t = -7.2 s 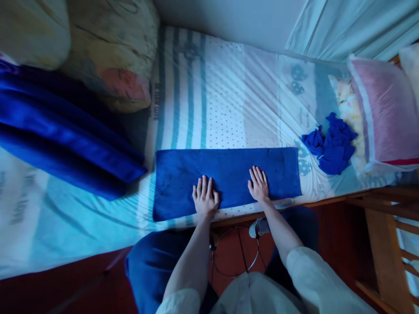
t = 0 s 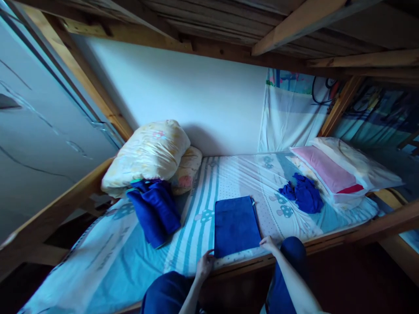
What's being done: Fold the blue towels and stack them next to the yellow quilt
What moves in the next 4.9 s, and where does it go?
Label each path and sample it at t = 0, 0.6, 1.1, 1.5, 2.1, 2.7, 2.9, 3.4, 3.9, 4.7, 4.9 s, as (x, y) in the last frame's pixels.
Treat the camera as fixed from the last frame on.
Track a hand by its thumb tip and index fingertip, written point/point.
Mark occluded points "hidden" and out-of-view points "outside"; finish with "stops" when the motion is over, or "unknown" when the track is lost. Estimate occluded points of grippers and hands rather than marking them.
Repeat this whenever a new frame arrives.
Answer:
blue towel: (236, 226) (236, 225) (239, 228) (237, 232) (237, 235) (236, 234) (236, 234) (236, 235) (236, 231) stops
right hand: (260, 244)/(258, 243) (260, 238)/(260, 237) (263, 246)/(262, 242) (263, 254)/(260, 253) (257, 237)/(255, 233) (251, 216)/(251, 211) (251, 212)/(251, 208) (252, 210)/(250, 207) (252, 206)/(249, 202) (239, 214)/(242, 204) (242, 211)/(246, 201)

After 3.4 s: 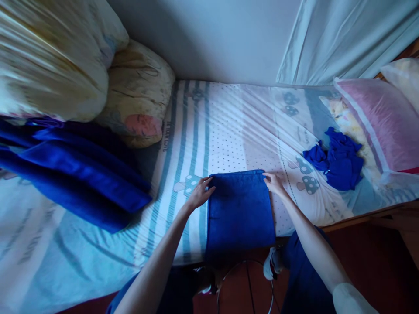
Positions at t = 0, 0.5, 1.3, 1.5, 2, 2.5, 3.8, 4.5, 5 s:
left hand: (214, 186)/(212, 178) (212, 185)/(210, 174) (229, 198)/(216, 177) (225, 196)/(212, 175) (235, 192)/(227, 177) (230, 197)/(224, 182) (232, 235)/(227, 217) (212, 243)/(208, 239) (210, 244)/(205, 246)
right hand: (263, 178)/(260, 174) (263, 174)/(259, 168) (245, 185)/(249, 170) (248, 181)/(256, 167) (236, 190)/(238, 174) (244, 192)/(247, 178) (252, 225)/(252, 208) (273, 229)/(274, 225) (272, 229)/(276, 230)

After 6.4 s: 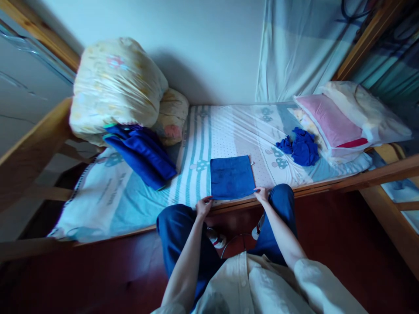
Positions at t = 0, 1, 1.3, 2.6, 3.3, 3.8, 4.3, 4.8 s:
right hand: (254, 193)/(252, 189) (253, 189)/(253, 189) (252, 188)/(252, 188) (251, 187)/(253, 188) (250, 188)/(247, 182) (251, 191)/(247, 186) (251, 191)/(247, 189) (253, 195)/(250, 196)

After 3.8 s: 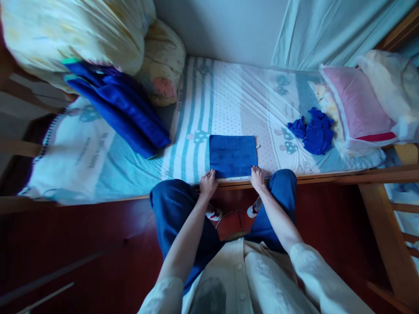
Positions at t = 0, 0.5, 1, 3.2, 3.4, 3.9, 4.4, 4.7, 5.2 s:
left hand: (213, 180)/(215, 170) (213, 179)/(217, 172) (211, 185)/(217, 179) (211, 170)/(209, 171) (211, 171)/(210, 170) (209, 177)/(209, 170) (213, 178)/(215, 167) (214, 176)/(216, 168) (212, 180)/(216, 170)
right hand: (254, 174)/(250, 168) (254, 174)/(250, 171) (257, 179)/(253, 179) (253, 167)/(254, 169) (253, 168)/(255, 170) (258, 171)/(259, 167) (254, 175)/(249, 166) (255, 174)/(250, 167) (255, 174)/(250, 169)

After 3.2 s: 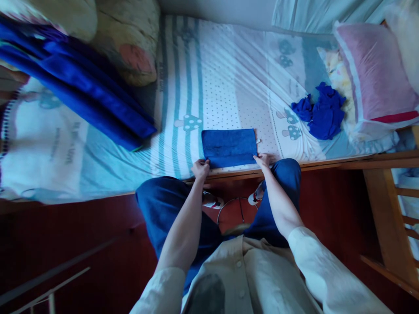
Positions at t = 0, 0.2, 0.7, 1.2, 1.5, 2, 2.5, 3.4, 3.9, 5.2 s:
left hand: (207, 160)/(206, 161) (207, 161)/(206, 161) (205, 169)/(205, 160) (210, 169)/(212, 157) (211, 167)/(213, 158) (210, 171)/(213, 161) (206, 175)/(213, 165) (205, 165)/(206, 165) (207, 163)/(206, 164) (207, 164)/(203, 158)
right hand: (253, 156)/(255, 157) (254, 156)/(255, 158) (259, 160)/(260, 155) (255, 164)/(249, 154) (255, 163)/(250, 155) (256, 164)/(250, 158) (258, 167)/(253, 163) (257, 158)/(257, 159) stops

